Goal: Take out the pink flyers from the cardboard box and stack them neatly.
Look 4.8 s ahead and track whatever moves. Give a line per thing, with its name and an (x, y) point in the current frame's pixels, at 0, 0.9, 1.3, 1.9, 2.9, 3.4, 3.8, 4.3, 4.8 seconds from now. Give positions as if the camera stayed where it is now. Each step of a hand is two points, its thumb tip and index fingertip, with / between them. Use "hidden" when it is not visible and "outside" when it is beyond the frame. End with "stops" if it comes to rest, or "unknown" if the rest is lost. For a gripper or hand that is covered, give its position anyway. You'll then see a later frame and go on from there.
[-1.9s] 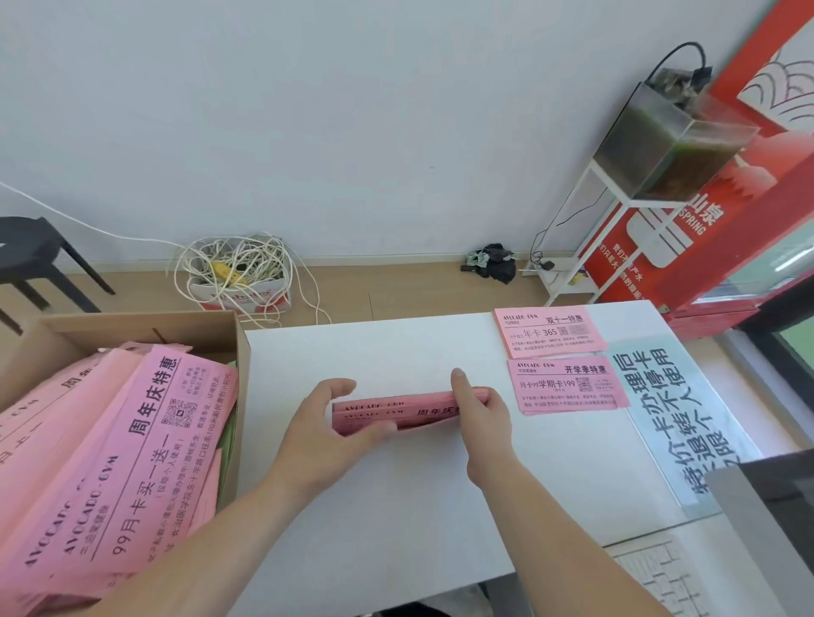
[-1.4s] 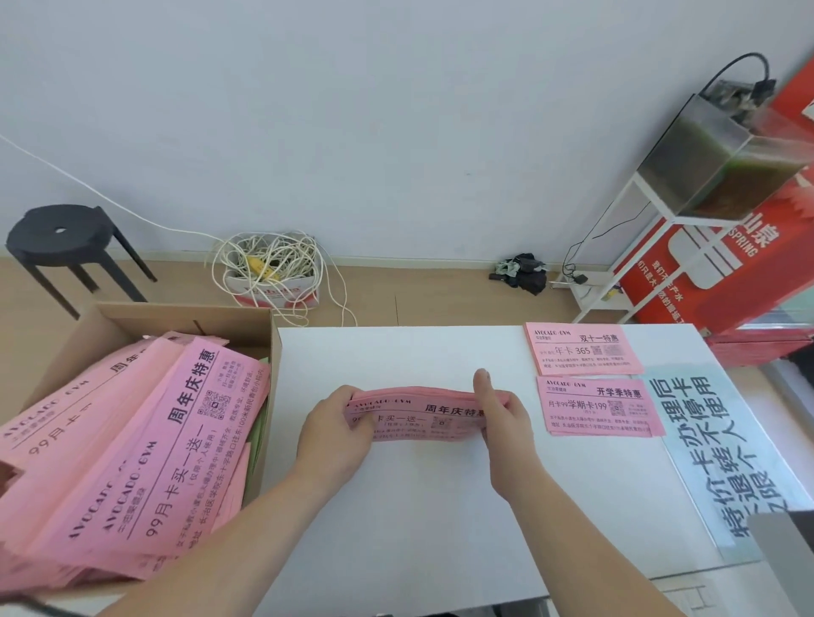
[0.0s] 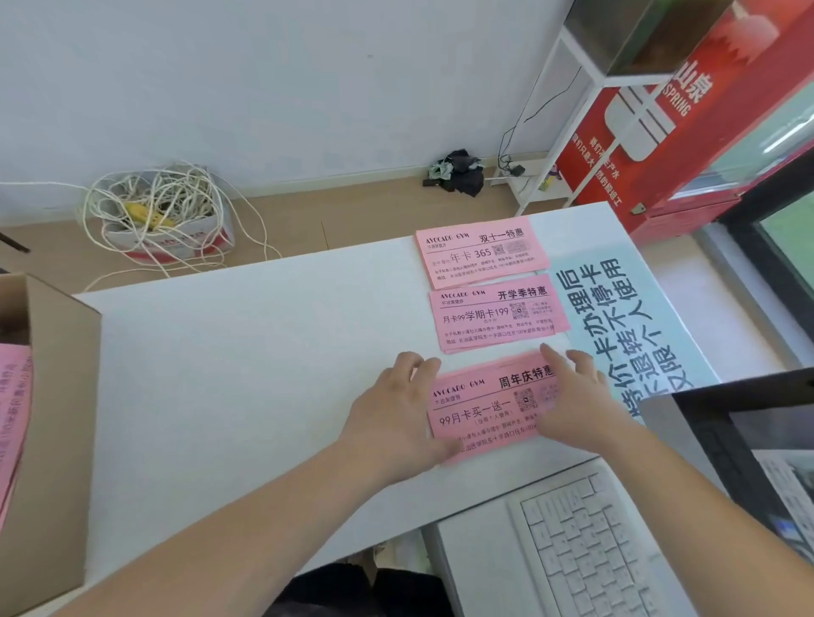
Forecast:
pink anniversary flyer stack: (493, 406) (497, 396) (503, 388) (513, 387) (520, 383) stops
pink anniversary flyer stack: (10, 413) (10, 413) (10, 413) (10, 413) (10, 413) (10, 413) (10, 413) (54, 439) (60, 425)
left hand: (464, 441)/(437, 358) (465, 434)/(440, 358) (454, 410)/(443, 378) (445, 372)/(441, 353) (430, 353)/(437, 329) (297, 371)/(321, 358) outside outside outside
right hand: (553, 422)/(541, 348) (554, 408)/(518, 332) (560, 406)/(555, 345) (567, 386)/(559, 333) (556, 322)/(555, 279) (339, 371)/(324, 388) outside outside outside

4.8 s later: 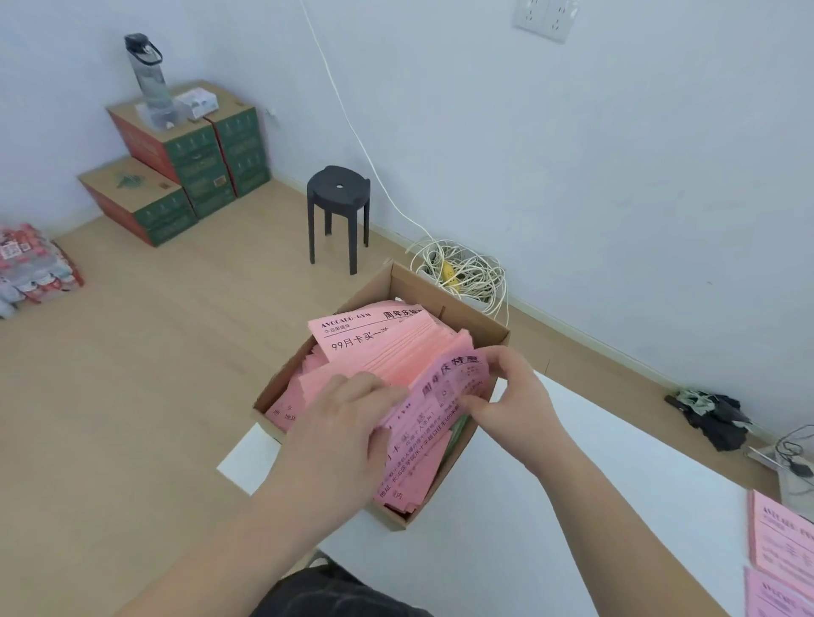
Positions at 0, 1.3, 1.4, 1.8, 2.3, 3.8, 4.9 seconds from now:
pink anniversary flyer stack: (426, 410) (433, 443) (427, 440) (414, 422) (452, 392) (608, 533) outside
left hand: (380, 430)/(407, 393) (383, 445)/(393, 460) (374, 435)/(376, 454) (364, 405)/(344, 422) (396, 399)/(393, 394) (574, 501)/(589, 495) (668, 577)/(687, 570)
right hand: (470, 399)/(468, 364) (473, 409)/(486, 383) (471, 409)/(484, 382) (480, 393)/(479, 386) (504, 376)/(493, 365) (682, 599)/(700, 576) outside

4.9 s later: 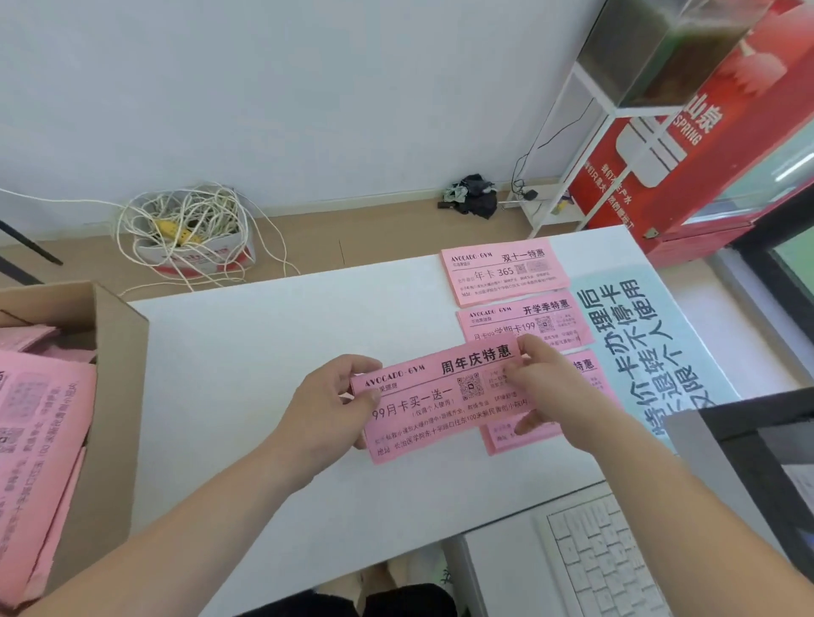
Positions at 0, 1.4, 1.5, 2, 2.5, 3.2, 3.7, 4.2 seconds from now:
pink anniversary flyer stack: (443, 398) (533, 403) (534, 401) (551, 391) stops
pink back-to-school flyer stack: (28, 464) (28, 464) (28, 464) (28, 464) (28, 464) (1, 489) outside (5, 500)
left hand: (369, 388)/(380, 370) (509, 440)/(492, 369) (510, 436)/(492, 368) (438, 397)/(432, 368) outside outside outside outside
right hand: (512, 367)/(499, 364) (554, 440)/(572, 351) (555, 438)/(571, 352) (479, 394)/(465, 345) (32, 429)/(7, 415) (19, 475)/outside (8, 498)/outside outside

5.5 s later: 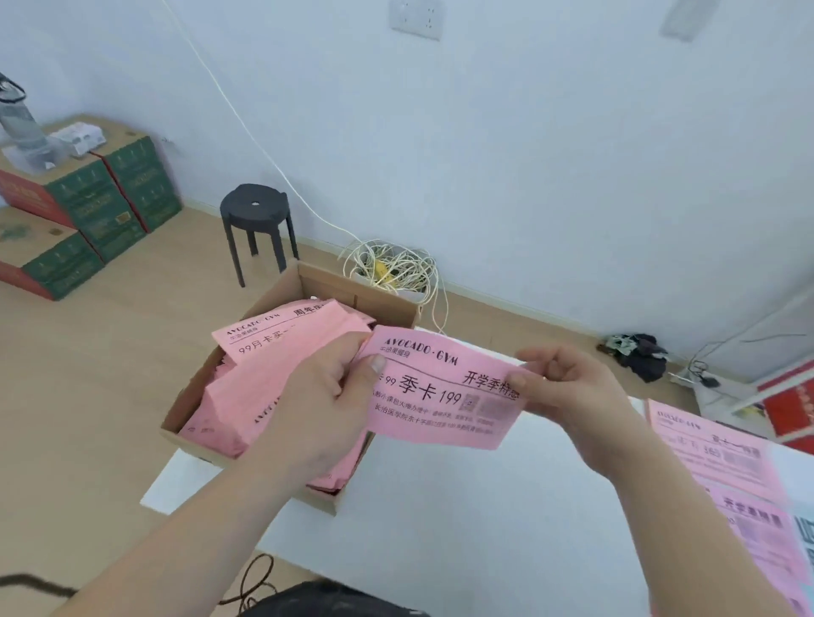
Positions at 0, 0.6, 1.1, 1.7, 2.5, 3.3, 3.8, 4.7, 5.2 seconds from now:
pink back-to-school flyer stack: (443, 388) (530, 451) (527, 454) (530, 458) (533, 447) (527, 471) (531, 477) stops
left hand: (376, 356)/(395, 358) (480, 446)/(493, 436) (487, 450)/(497, 433) (508, 408)/(505, 430) (481, 431)/(480, 437) (486, 485)/(498, 440) (541, 533)/(555, 529) (482, 478)/(491, 470) (501, 512)/(531, 514)
right hand: (510, 387)/(515, 358) (596, 489)/(598, 476) (586, 480)/(586, 469) (615, 454)/(587, 476) (591, 478)/(591, 465) (534, 517)/(608, 471) (583, 530)/(572, 493) (530, 514)/(556, 477) (550, 476)/(552, 524)

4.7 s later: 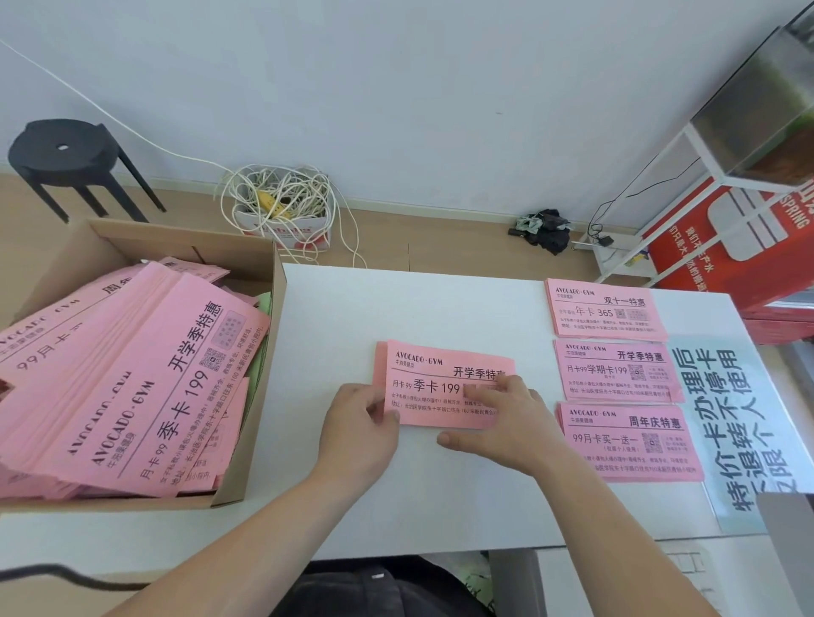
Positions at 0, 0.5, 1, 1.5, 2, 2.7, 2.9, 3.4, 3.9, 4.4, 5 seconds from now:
pink back-to-school flyer stack: (445, 387) (440, 388) (436, 385) (446, 386) (455, 384) (443, 383) (449, 386) (455, 371) (458, 343) (458, 321) (494, 294)
left hand: (389, 410)/(397, 399) (411, 439)/(440, 432) (436, 431)/(461, 404) (387, 409)/(395, 384) (407, 417)/(420, 397) (369, 373)/(377, 373) (419, 350)/(407, 382) (397, 363)/(411, 348) (397, 346)/(405, 322) (397, 326)/(407, 305) (435, 297)/(456, 277)
right hand: (439, 432)/(464, 383) (453, 388)/(463, 431) (450, 362)/(453, 409) (425, 391)/(443, 382) (450, 381)/(452, 411) (446, 379)/(448, 382) (445, 382)/(445, 382) (500, 386)/(521, 342) (512, 355)/(512, 332) (520, 345)/(514, 327) (553, 299)/(541, 290)

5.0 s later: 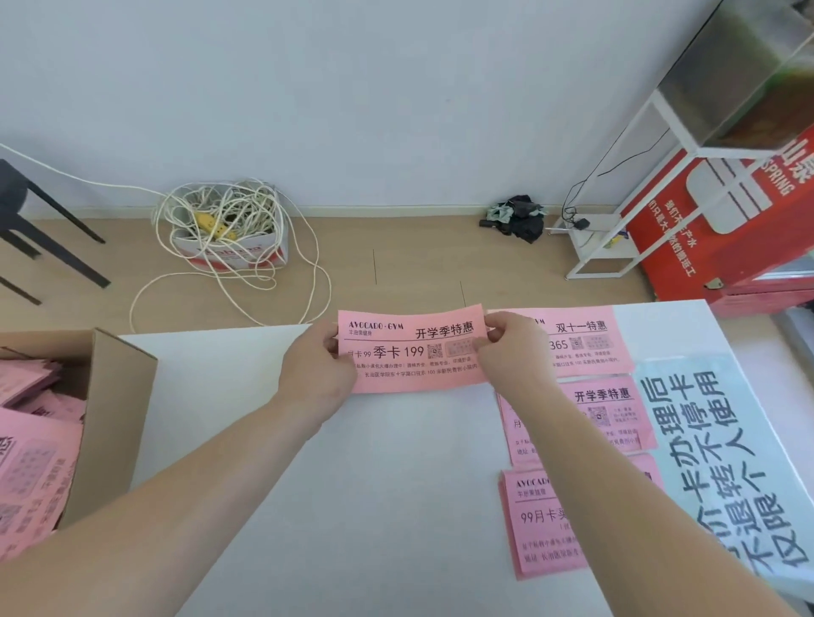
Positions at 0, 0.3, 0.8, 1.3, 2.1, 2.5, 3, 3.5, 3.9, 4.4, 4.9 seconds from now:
pink back-to-school flyer stack: (412, 349) (406, 354) (397, 398) (475, 379) (557, 399) (586, 416) (591, 377) (582, 419) (584, 423) (579, 426) (577, 427)
left hand: (339, 362)/(360, 336) (331, 361)/(347, 349) (321, 403)/(338, 391) (397, 384)/(409, 371) (480, 398)/(488, 388) (516, 413)/(526, 406) (514, 373)/(517, 366) (516, 420)/(517, 412) (520, 429)/(530, 421) (518, 444)/(523, 415) (515, 456)/(525, 427)
right hand: (487, 345)/(472, 334) (474, 343)/(469, 317) (478, 394)/(466, 363) (575, 390)/(594, 370) (644, 411)/(643, 400) (671, 424)/(665, 407) (688, 384)/(680, 387) (666, 417)/(663, 411) (662, 429)/(658, 415) (647, 424)/(645, 393) (642, 439)/(640, 391)

